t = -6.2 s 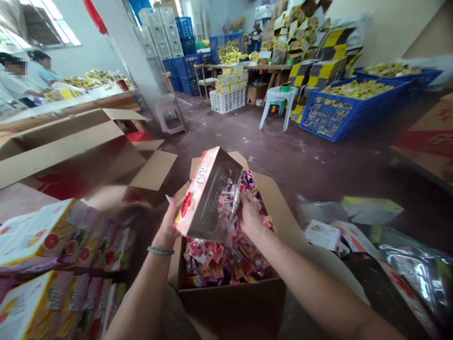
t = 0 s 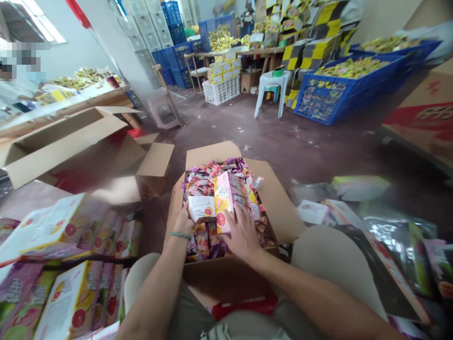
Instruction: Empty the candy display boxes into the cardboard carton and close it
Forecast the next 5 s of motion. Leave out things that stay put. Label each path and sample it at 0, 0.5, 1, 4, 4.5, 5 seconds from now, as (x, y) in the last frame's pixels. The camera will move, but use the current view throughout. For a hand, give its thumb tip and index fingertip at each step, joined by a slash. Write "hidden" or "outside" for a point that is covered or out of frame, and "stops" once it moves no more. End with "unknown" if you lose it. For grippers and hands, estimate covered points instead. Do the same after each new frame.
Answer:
yellow and pink grapefruit candy display box: (218, 203) (227, 199) (222, 196) (216, 187) (186, 188) (193, 161)
right hand: (221, 235)/(226, 210) (228, 219)/(233, 201) (222, 214)/(223, 197) (251, 169)/(248, 168) (194, 169)/(199, 142) (210, 117)/(220, 125)

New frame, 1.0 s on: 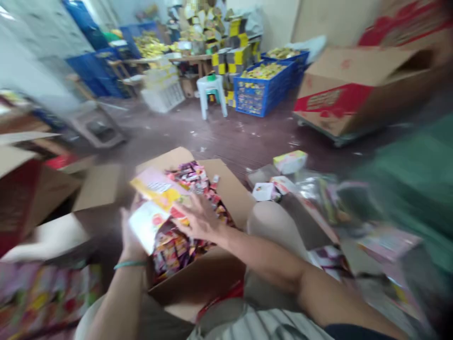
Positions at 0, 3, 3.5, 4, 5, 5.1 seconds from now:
yellow and pink grapefruit candy display box: (157, 205) (155, 197) (105, 210) (115, 179) (179, 156) (176, 164)
right hand: (174, 221)/(173, 204) (186, 170)/(189, 170) (118, 188)/(123, 157) (120, 130)/(142, 136) (213, 137)/(198, 150) (215, 135)/(193, 153)

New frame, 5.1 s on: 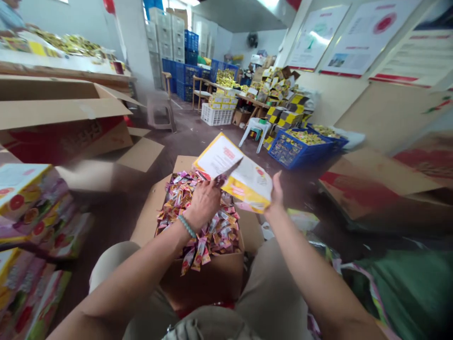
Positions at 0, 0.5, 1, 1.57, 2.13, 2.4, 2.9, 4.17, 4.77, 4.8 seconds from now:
yellow and pink grapefruit candy display box: (235, 174) (278, 208) (346, 262) (346, 262) hidden hidden hidden hidden hidden hidden
left hand: (217, 194)/(225, 190) (204, 196)/(206, 198) (196, 207)/(193, 197) (194, 250)/(197, 231) (184, 244)/(195, 229) (182, 207)/(177, 199) (211, 208)/(204, 201) (202, 193)/(199, 187) (184, 222)/(179, 214) (184, 224)/(180, 216)

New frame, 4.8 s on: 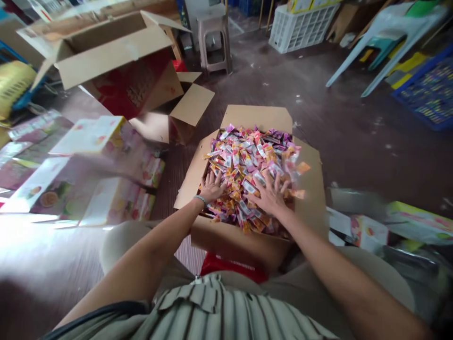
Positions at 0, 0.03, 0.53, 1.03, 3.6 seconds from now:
brown cardboard carton of candy packets: (251, 184) (251, 184) (251, 184) (251, 184) (242, 176)
left hand: (226, 185)/(222, 175) (226, 187)/(223, 177) (224, 222)/(227, 207) (232, 188)/(229, 179) (204, 170)/(206, 164)
right hand: (245, 196)/(251, 178) (244, 196)/(250, 179) (237, 225)/(233, 209) (236, 198)/(236, 183) (274, 211)/(272, 210)

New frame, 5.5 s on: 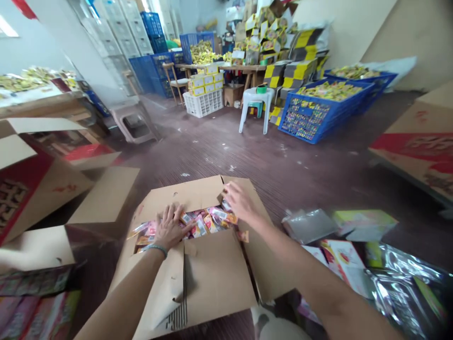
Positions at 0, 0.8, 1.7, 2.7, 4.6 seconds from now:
brown cardboard carton of candy packets: (198, 246) (192, 247) (195, 249) (179, 249) (184, 252)
left hand: (190, 222)/(180, 205) (179, 220)/(180, 211) (182, 224)/(180, 213) unknown
right hand: (226, 195)/(224, 193) (212, 208)/(210, 204) unknown

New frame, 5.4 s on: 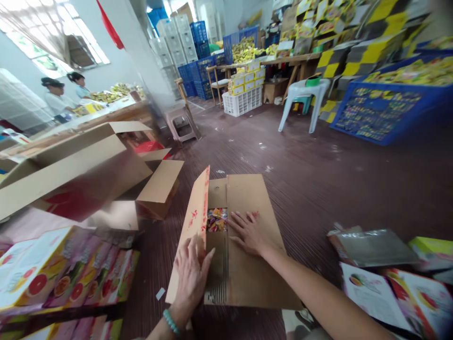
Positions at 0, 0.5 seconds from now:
left hand: (210, 251)/(201, 239) (236, 269)/(212, 243)
right hand: (230, 238)/(227, 220) (241, 184)/(244, 175)

